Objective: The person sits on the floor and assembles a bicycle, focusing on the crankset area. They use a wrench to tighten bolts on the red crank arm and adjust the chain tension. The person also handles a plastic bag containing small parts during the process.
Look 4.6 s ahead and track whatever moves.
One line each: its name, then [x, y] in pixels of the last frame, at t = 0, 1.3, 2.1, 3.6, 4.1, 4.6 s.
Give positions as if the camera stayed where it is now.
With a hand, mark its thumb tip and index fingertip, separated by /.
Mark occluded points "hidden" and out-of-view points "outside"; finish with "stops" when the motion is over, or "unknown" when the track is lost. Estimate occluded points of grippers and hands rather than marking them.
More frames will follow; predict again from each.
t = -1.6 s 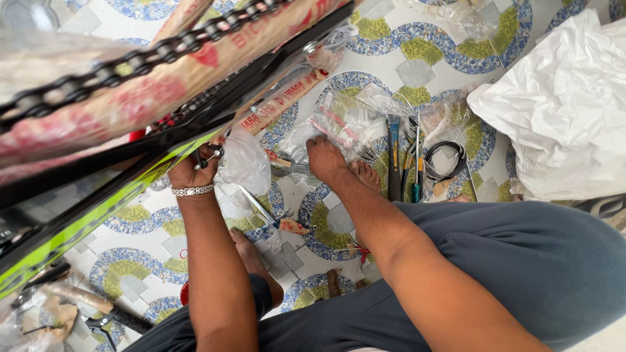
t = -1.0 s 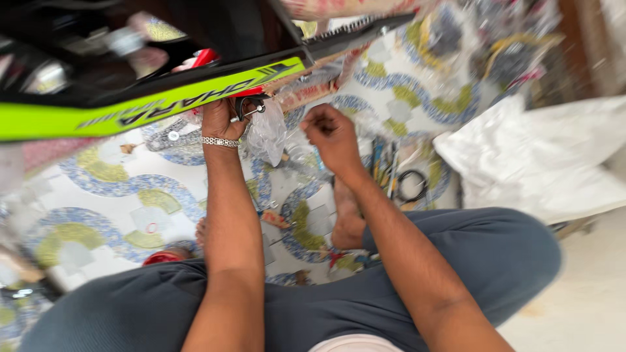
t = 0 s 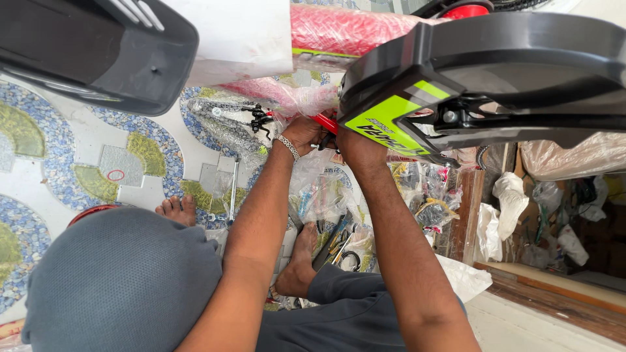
black bicycle brake caliper: [327, 140] [337, 138] [342, 138] [338, 131] stops
left hand: [331, 112]/[339, 117] [334, 111]/[344, 119] [339, 134]/[338, 120] [346, 135]/[342, 115] stops
right hand: [347, 119]/[349, 116] [354, 117]/[357, 111] [353, 114]/[356, 109] [344, 110]/[350, 107] [356, 108]/[356, 108] [347, 106]/[356, 100]

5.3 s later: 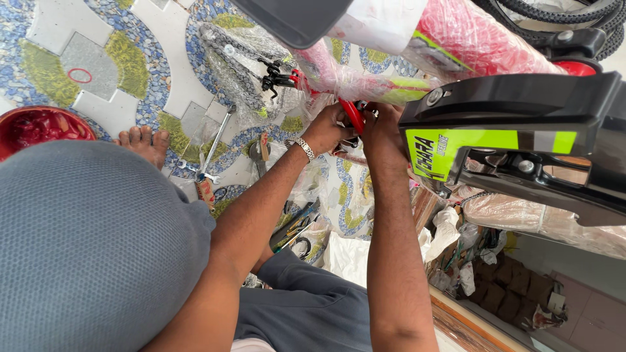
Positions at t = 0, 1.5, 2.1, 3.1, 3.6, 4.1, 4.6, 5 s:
right hand: [368, 113]/[371, 109] [374, 128]/[376, 122] [367, 111]/[366, 102] [367, 110]/[366, 103] [366, 112]/[366, 101] [367, 110]/[364, 104] [364, 156]/[372, 152] [354, 137]/[343, 121]

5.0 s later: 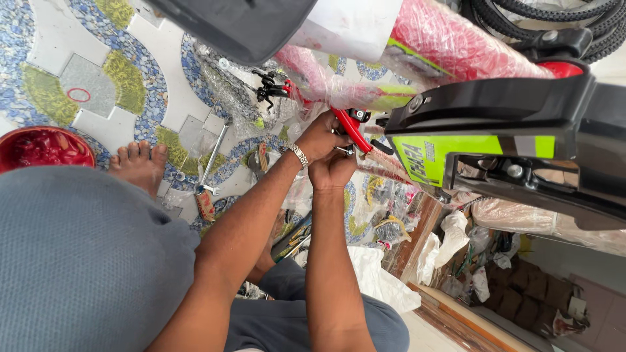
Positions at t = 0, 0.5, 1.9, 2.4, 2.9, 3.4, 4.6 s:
right hand: [350, 141]/[339, 125] [352, 140]/[343, 127] [364, 130]/[367, 123] [357, 115]/[368, 112] [358, 117]/[357, 108] [359, 119]/[367, 111] [357, 119]/[359, 113]

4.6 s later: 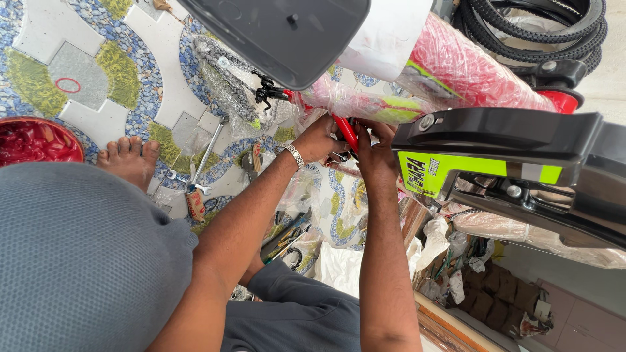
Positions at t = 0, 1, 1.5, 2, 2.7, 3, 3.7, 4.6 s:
black bicycle brake caliper: [343, 144] [331, 152] [334, 159] [340, 144] [340, 147] [340, 150] [338, 145] [326, 139]
left hand: [347, 148]/[350, 131] [337, 152]/[346, 138] [339, 155]/[347, 145] [343, 142]/[353, 128] [342, 145]/[351, 132] [344, 145]/[352, 133] [341, 141]/[350, 117] [329, 132]/[338, 120]
right hand: [360, 126]/[361, 120] [359, 145]/[358, 126] [351, 139]/[354, 129] [352, 126]/[358, 122] [358, 130]/[363, 127] [359, 129]/[363, 123] [310, 212]/[326, 198] [289, 189]/[295, 180]

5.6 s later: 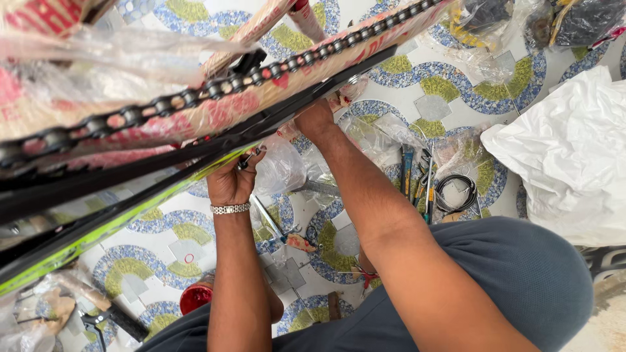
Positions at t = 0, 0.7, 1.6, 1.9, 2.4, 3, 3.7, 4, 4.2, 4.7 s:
black bicycle brake caliper: [246, 158] [247, 156] [259, 130] [254, 129] [305, 139] [299, 150] [293, 146] [294, 143] [295, 142] [293, 136]
small silver nut: hidden hidden hidden [338, 197] [331, 185] hidden hidden hidden hidden hidden
left hand: [234, 153]/[234, 140] [232, 151]/[234, 139] [251, 124]/[233, 101] [247, 126]/[228, 103] [305, 166]/[286, 132] [306, 163]/[289, 129] [296, 162]/[281, 126] stops
right hand: [297, 107]/[293, 96] [294, 96]/[288, 74] [297, 163]/[298, 159] [337, 196]/[338, 194] [335, 185]/[336, 184] [262, 90]/[265, 88] [249, 86]/[256, 52] [250, 88]/[255, 78] [244, 95]/[254, 88] [281, 66]/[279, 68]

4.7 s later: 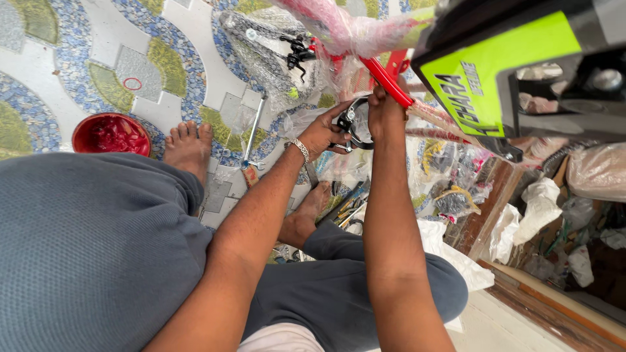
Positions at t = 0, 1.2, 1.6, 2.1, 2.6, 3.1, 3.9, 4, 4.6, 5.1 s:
black bicycle brake caliper: [359, 122] [364, 118] [368, 105] [363, 93] [364, 91] [366, 90] [368, 87] stops
left hand: [351, 138]/[351, 102] [353, 126]/[349, 97] [343, 97]/[341, 93] [350, 79]/[351, 78] [358, 73]/[355, 67] [361, 72]/[355, 66] [360, 70]/[362, 57] [361, 67]/[360, 62] [365, 72]/[370, 54] [367, 77]/[372, 54]
right hand: [396, 76]/[391, 74] [377, 140]/[364, 137] [402, 119]/[391, 117] [390, 109]/[389, 112] [390, 109]/[389, 111] [389, 108]/[390, 112] [385, 112]/[391, 112] [385, 112]/[391, 113] [387, 110]/[392, 111] [393, 107]/[394, 110]

